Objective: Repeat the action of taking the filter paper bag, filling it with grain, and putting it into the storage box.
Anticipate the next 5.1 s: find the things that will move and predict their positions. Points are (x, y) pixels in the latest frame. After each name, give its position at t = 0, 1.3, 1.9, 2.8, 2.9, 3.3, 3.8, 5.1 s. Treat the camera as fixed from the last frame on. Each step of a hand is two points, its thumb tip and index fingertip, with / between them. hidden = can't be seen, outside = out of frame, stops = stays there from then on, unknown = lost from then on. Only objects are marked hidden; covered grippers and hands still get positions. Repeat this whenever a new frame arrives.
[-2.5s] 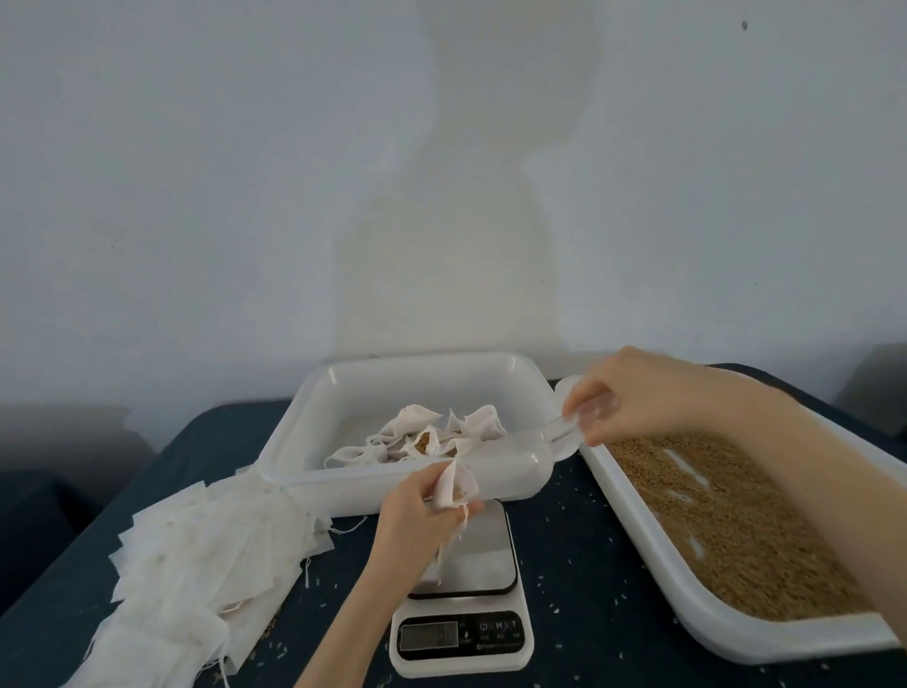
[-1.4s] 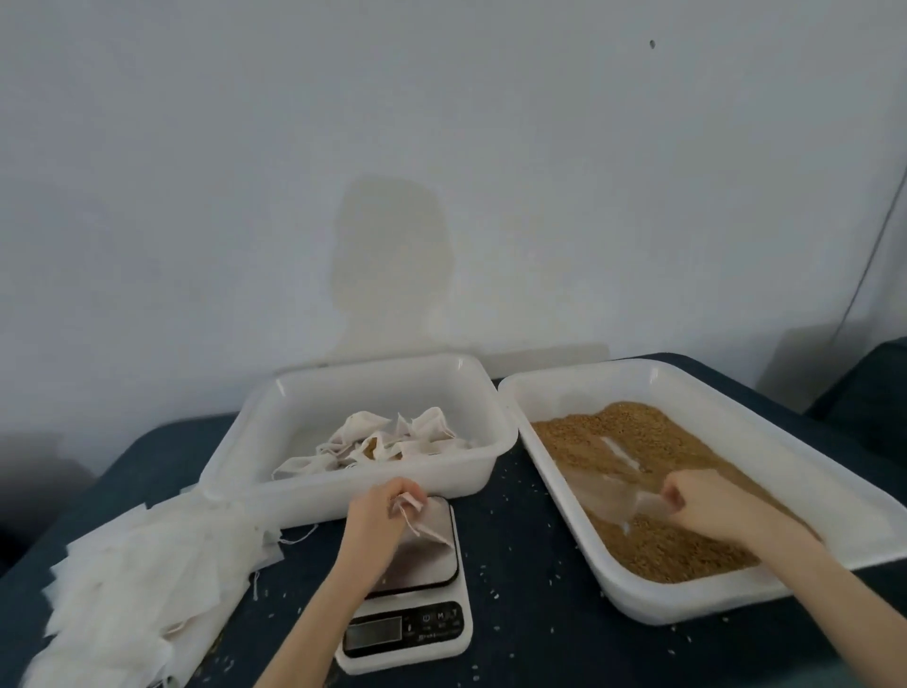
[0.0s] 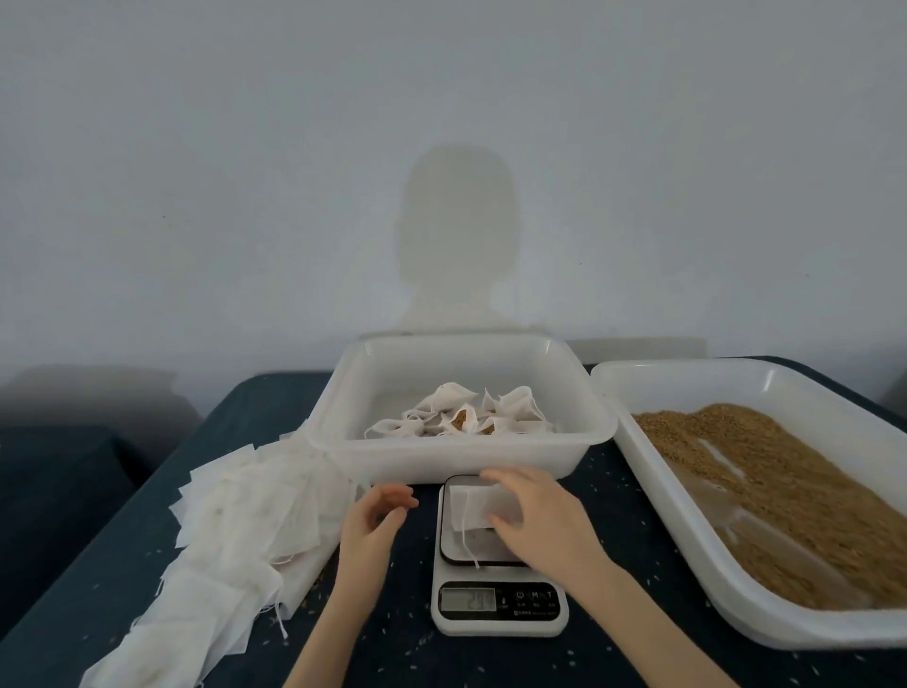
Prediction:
white filter paper bag: (479, 506) (500, 414) (511, 410) stops
white filter paper bag: hidden hidden (259, 496) (484, 492) (490, 498) (504, 491) (525, 522) (508, 463)
left hand: (401, 515)/(414, 498) (386, 517)/(396, 497) (267, 543)/(280, 507) (471, 463)/(478, 451) (481, 463)/(475, 436) (547, 507)/(537, 435) (514, 504)/(517, 491) (517, 477)/(528, 496)
right hand: (485, 512)/(477, 468) (510, 401)/(489, 394) (479, 473)/(464, 461) (479, 477)/(475, 483) (488, 476)/(488, 486) (500, 469)/(522, 489) (507, 482)/(523, 502) (541, 481)/(546, 503)

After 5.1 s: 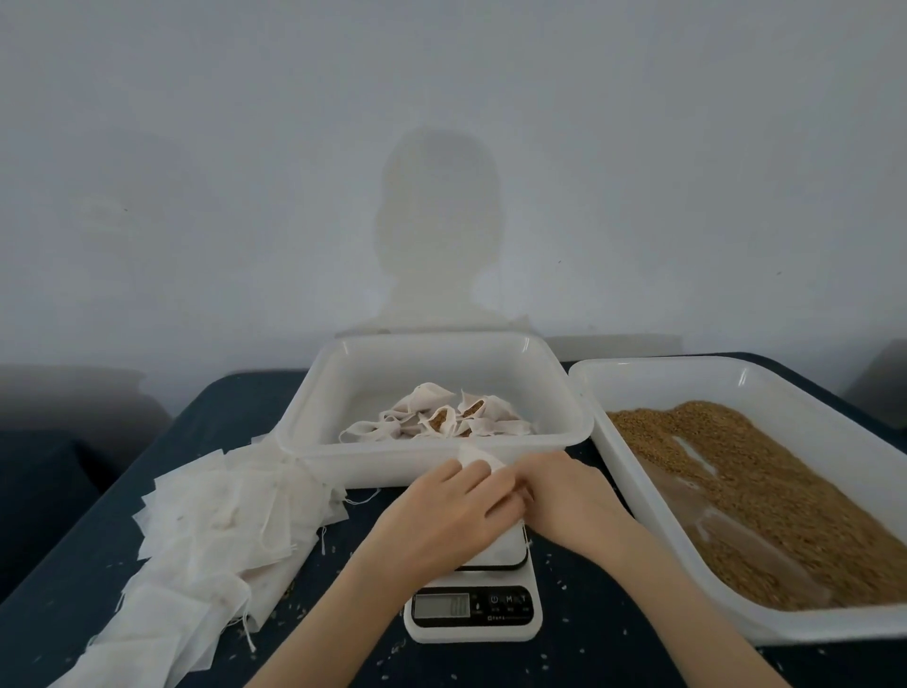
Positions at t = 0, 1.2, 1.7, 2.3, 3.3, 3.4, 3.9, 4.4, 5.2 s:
clear plastic scoop: (719, 525) (719, 525) (719, 525) (697, 508) (747, 543) (743, 535) (730, 471) (703, 470) (689, 470)
white filter paper bag: (482, 468) (493, 497) (520, 501) (610, 463) (602, 459) (602, 459) (603, 464) (594, 464) (580, 462)
left hand: (490, 484)/(501, 502) (514, 512)/(501, 492) (547, 522)/(526, 489) (627, 485)/(618, 453) (609, 478)/(615, 460) (607, 480)/(614, 461) (614, 484)/(608, 466) (602, 484)/(596, 454) (585, 479)/(577, 437)
right hand: (516, 485)/(520, 508) (496, 479)/(478, 474) (531, 482)/(534, 513) (704, 528)/(711, 515) (822, 561)/(762, 533) (819, 557)/(761, 530) (789, 503)/(741, 467) (770, 495)/(727, 465) (748, 494)/(711, 462)

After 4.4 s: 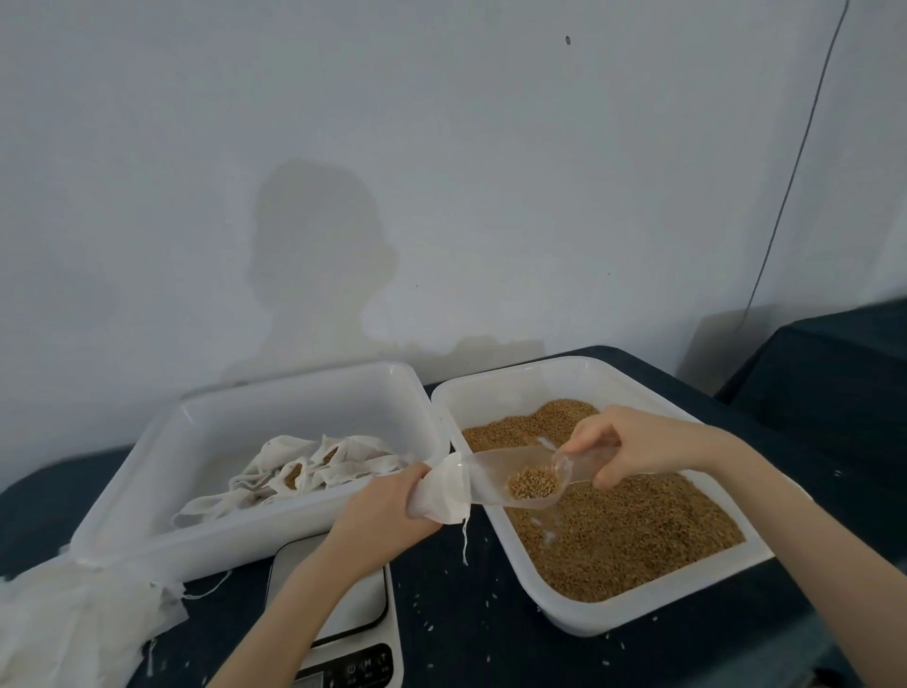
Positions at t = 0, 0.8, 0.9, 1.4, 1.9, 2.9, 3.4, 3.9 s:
clear plastic scoop: (539, 475) (527, 478) (522, 481) (441, 480) (346, 476) (389, 459) (621, 479) (653, 489)
white filter paper bag: (441, 492) (429, 493) (429, 494) (370, 501) (303, 523) (333, 516) (442, 508) (497, 509)
left hand: (449, 512)/(442, 482) (433, 511)/(426, 467) (432, 511)/(428, 469) (398, 518)/(385, 460) (324, 527)/(308, 486) (364, 510)/(339, 494) (481, 529)/(461, 488) (532, 529)/(510, 490)
right hand: (590, 487)/(551, 468) (574, 491)/(537, 469) (570, 493)/(532, 471) (499, 480)/(458, 469) (399, 432)/(359, 432) (446, 414)/(399, 407) (658, 471)/(633, 466) (692, 459)/(658, 465)

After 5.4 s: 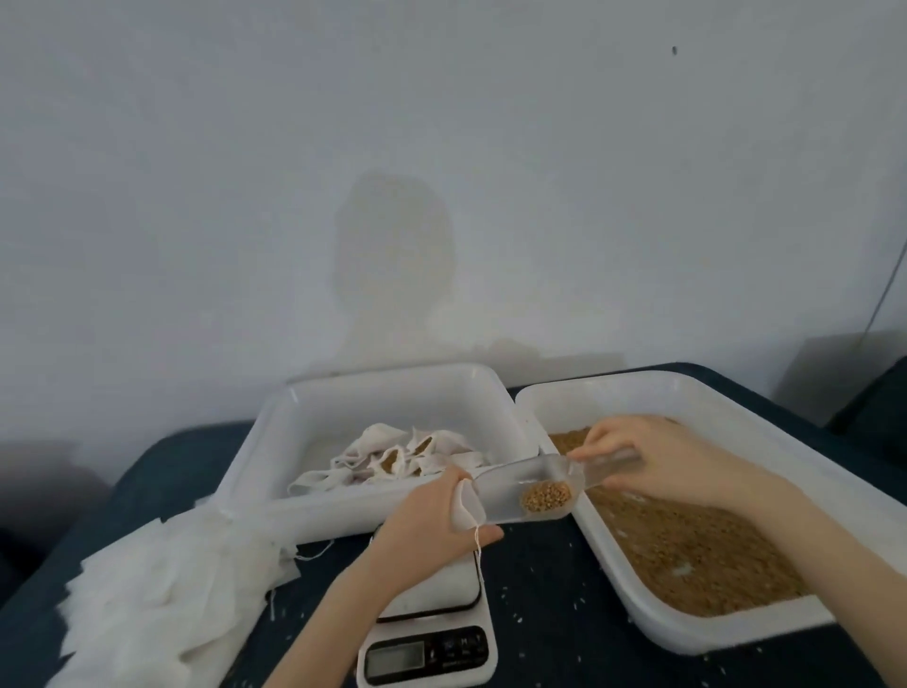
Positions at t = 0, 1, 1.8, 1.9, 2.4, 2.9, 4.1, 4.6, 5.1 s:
clear plastic scoop: (553, 484) (499, 458) (438, 411) (446, 416) (584, 429) (638, 514) (637, 527) stops
white filter paper bag: (466, 508) (450, 513) (424, 488) (424, 492) (417, 502) (423, 564) (404, 564) (377, 557) (428, 507)
left hand: (504, 529)/(481, 491) (492, 528)/(462, 479) (462, 480)/(435, 455) (462, 484)/(436, 457) (423, 468)/(437, 457) (430, 537)/(445, 530) (306, 573)/(321, 565) (325, 585)/(333, 562) (476, 538)/(445, 488)
right hand: (585, 477)/(565, 471) (526, 410)/(473, 415) (454, 349)/(427, 376) (476, 359)/(437, 380) (610, 457)/(600, 435) (660, 512)/(665, 530) (478, 571)/(469, 569) (364, 544)/(380, 553) (433, 480)/(457, 507)

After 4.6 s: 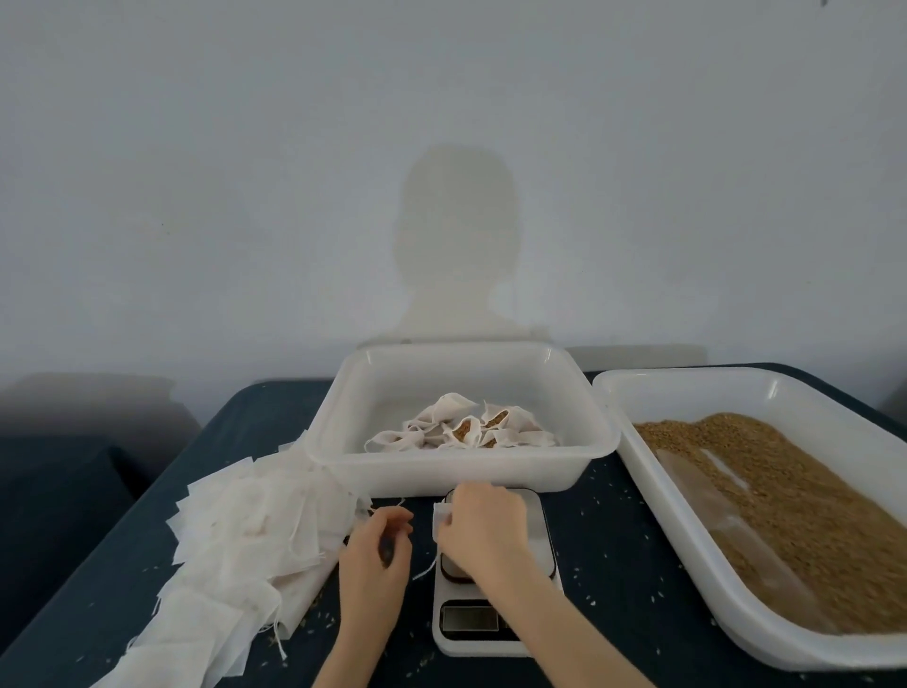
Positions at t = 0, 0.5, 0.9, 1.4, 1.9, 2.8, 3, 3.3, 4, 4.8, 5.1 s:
clear plastic scoop: (734, 532) (734, 532) (734, 532) (721, 508) (805, 550) (735, 473) (686, 478) (625, 455) (568, 444) (573, 451) (601, 448)
white filter paper bag: (453, 519) (513, 478) (570, 468) (579, 487) (573, 491) (574, 491) (558, 491) (520, 484) (499, 488) (498, 486) (517, 475)
left hand: (403, 538)/(415, 518) (559, 516)/(526, 462) (597, 499)/(585, 469) (596, 514)/(592, 480) (588, 517)/(587, 484) (590, 517)/(580, 487) (574, 516)/(560, 481) (537, 501)/(521, 469) (528, 496)/(494, 452) (529, 482)/(507, 456) (539, 466)/(535, 453)
right hand: (443, 506)/(457, 516) (524, 451)/(552, 480) (683, 401)/(686, 445) (715, 534)/(725, 531) (864, 557)/(830, 536) (772, 505)/(754, 485) (721, 499)/(699, 477) (659, 470)/(637, 441) (588, 421)/(557, 409) (605, 446)/(582, 434) (634, 459)/(610, 447)

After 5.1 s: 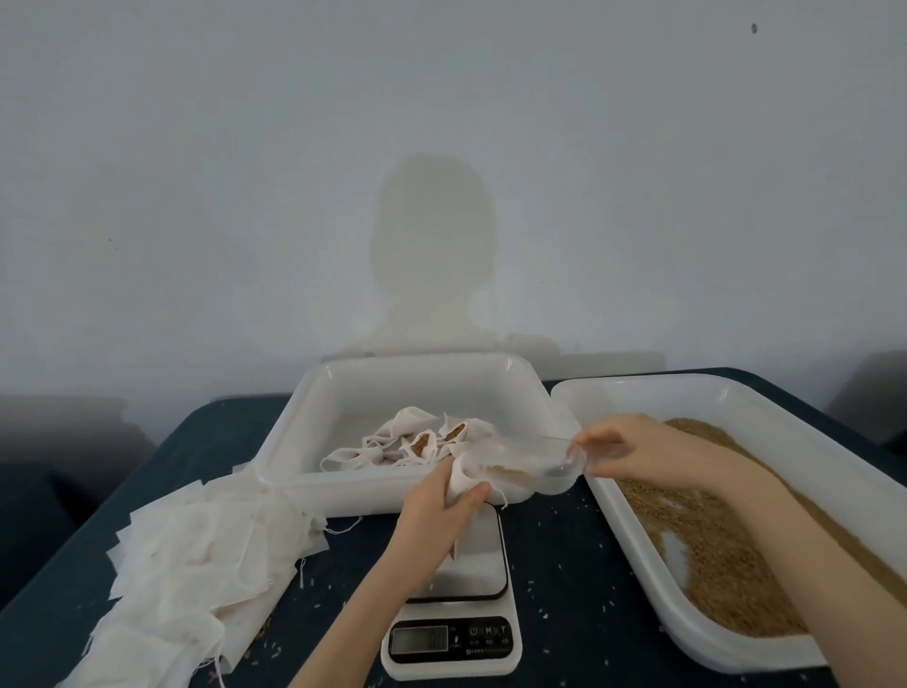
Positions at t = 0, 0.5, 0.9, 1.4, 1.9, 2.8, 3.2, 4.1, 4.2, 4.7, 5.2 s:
clear plastic scoop: (543, 462) (678, 485) (663, 534) (676, 563) stops
white filter paper bag: (466, 491) (484, 523) (473, 527) (462, 531) (457, 531) (458, 457) (475, 440) (465, 443) stops
white filter paper bag: hidden hidden hidden hidden hidden hidden hidden (215, 529) (214, 530) (275, 521) (383, 536)
left hand: (488, 480)/(484, 468) (481, 505)/(489, 506) (457, 527)/(469, 519) (439, 532)/(435, 492) (346, 535)/(359, 528) (358, 554)/(371, 548) (350, 551)/(361, 542) (176, 528)/(193, 517) (173, 520)/(188, 505) (271, 518)/(282, 501) (371, 521)/(372, 515)
right hand: (580, 470)/(557, 459) (681, 498)/(692, 498) (654, 525)/(685, 540) (491, 489)/(492, 502) (496, 533)/(498, 548) (464, 428)/(454, 427) (486, 444)/(484, 452) (300, 540)/(286, 552) (278, 529)/(265, 541) (280, 501)/(261, 543) (374, 526)/(368, 551)

